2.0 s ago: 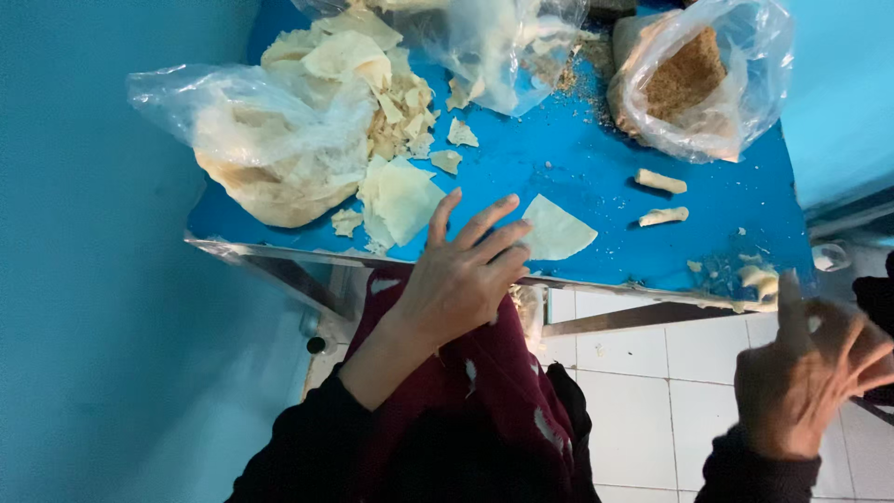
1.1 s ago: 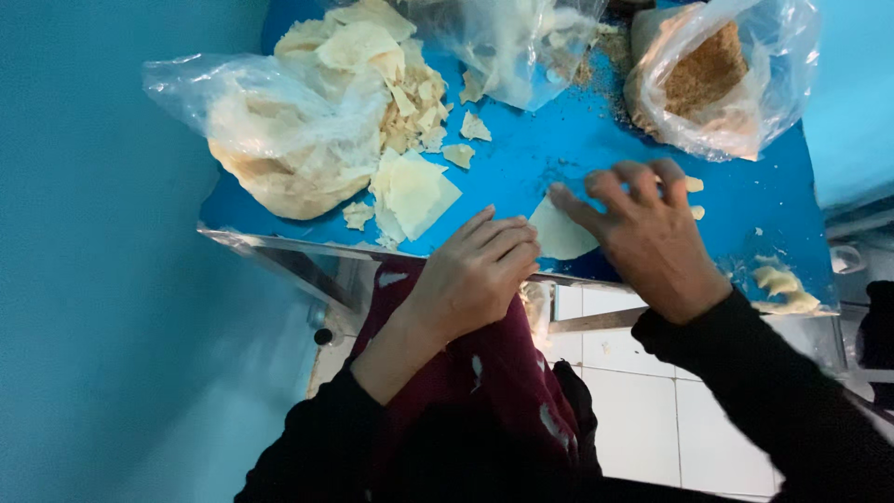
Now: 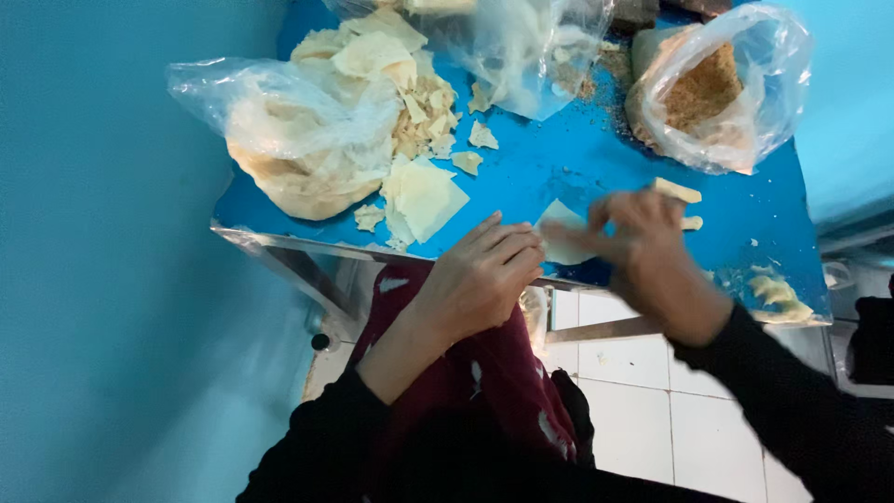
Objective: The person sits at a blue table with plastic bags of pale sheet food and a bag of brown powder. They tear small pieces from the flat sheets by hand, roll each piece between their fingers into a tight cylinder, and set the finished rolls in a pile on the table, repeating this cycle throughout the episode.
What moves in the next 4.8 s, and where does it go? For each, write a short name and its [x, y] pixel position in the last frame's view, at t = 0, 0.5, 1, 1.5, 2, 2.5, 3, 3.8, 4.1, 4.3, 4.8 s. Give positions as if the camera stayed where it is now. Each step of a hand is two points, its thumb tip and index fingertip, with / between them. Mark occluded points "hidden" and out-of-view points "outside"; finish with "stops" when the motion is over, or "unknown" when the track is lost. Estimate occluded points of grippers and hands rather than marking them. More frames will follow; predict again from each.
pale pastry wrapper piece: [563, 232] [563, 232] [563, 232] [563, 232] [556, 236] [566, 234] [569, 235] [576, 226] [570, 220] [570, 228] [567, 213]
left hand: [537, 274]/[538, 257] [540, 273]/[546, 252] [539, 272]/[543, 251] [538, 263]/[538, 241] [540, 251]/[521, 233] [533, 242]/[520, 240] [551, 251]/[554, 243] [547, 234]/[560, 218] [547, 246]/[554, 234] [551, 226]/[556, 224] [546, 242]/[553, 232]
right hand: [623, 244]/[556, 222] [716, 96]/[697, 71] [658, 100]/[676, 99] [687, 80]/[722, 34] [567, 232]/[583, 191] [647, 264]/[610, 222] [622, 257]/[605, 197] [580, 232]/[571, 160] [592, 254]/[595, 203] [587, 225]/[581, 171] [585, 236]/[591, 189]

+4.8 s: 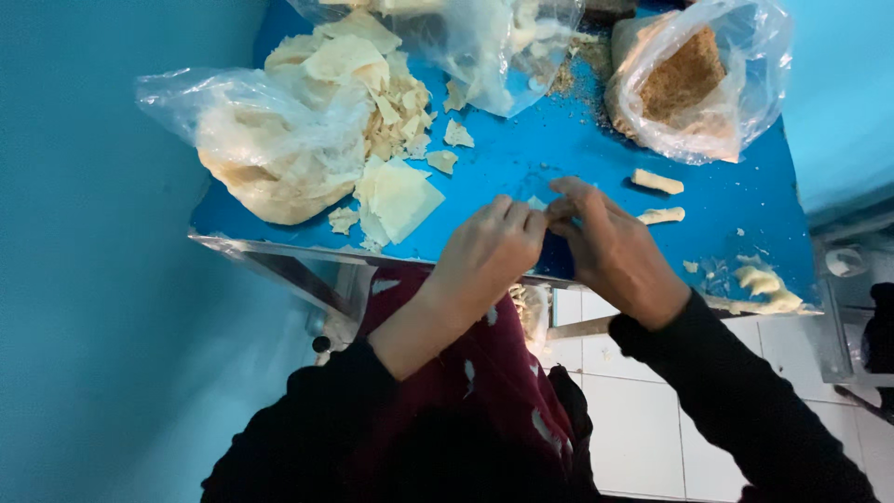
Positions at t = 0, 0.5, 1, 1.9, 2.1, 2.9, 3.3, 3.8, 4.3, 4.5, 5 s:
pale pastry wrapper piece: [541, 208] [539, 234] [532, 214] [668, 201] stops
pale pastry wrapper piece: [407, 203] [407, 203] [451, 212] [540, 230] [557, 246] [552, 256] [542, 224] stops
left hand: [521, 238]/[526, 228] [511, 272]/[515, 241] [471, 220]/[444, 171] [508, 198]/[521, 216] [548, 235]/[548, 229] [551, 243]/[564, 237] [532, 258]/[539, 229] [526, 273]/[533, 252] [519, 280]/[530, 250] [519, 283]/[529, 252] [516, 282]/[524, 253]
right hand: [557, 231]/[557, 184] [572, 259]/[563, 223] [572, 229]/[552, 156] [563, 226]/[598, 145] [582, 230]/[601, 161] [582, 240]/[605, 149] [703, 273]/[690, 222] [793, 373]/[753, 312] [663, 266]/[622, 244] [583, 226]/[531, 202] [588, 223]/[545, 209]

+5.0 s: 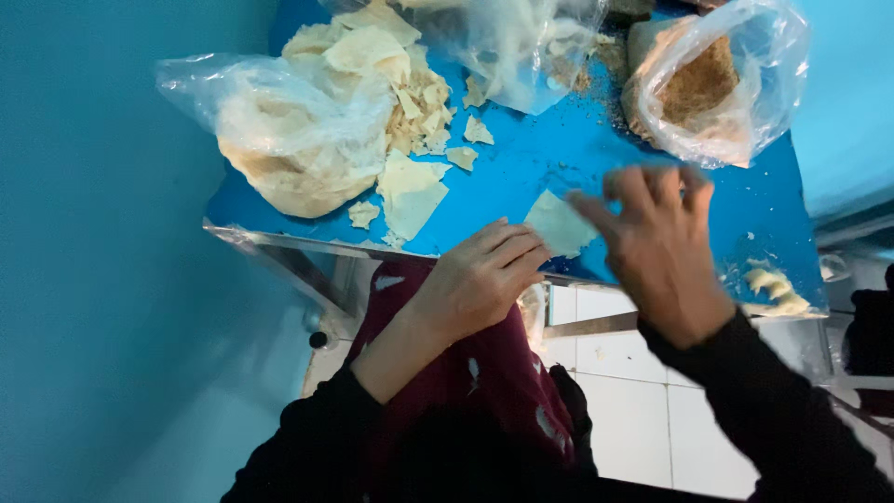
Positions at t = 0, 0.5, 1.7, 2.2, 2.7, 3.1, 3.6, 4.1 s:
pinch of brown powder: hidden hidden hidden [540, 232] [563, 234] hidden hidden hidden
left hand: [539, 282]/[549, 253] [541, 280]/[551, 254] [531, 247]/[512, 233] [529, 238]/[513, 237] [536, 237]/[522, 235] [542, 250]/[555, 234] [535, 240]/[544, 229] [537, 252]/[542, 235]
right hand: [612, 224]/[569, 210] [723, 88]/[722, 77] [687, 87]/[722, 42] [554, 238]/[561, 204] [612, 231]/[614, 186] [611, 243]/[616, 180] [582, 252]/[581, 180] [583, 249]/[580, 190]

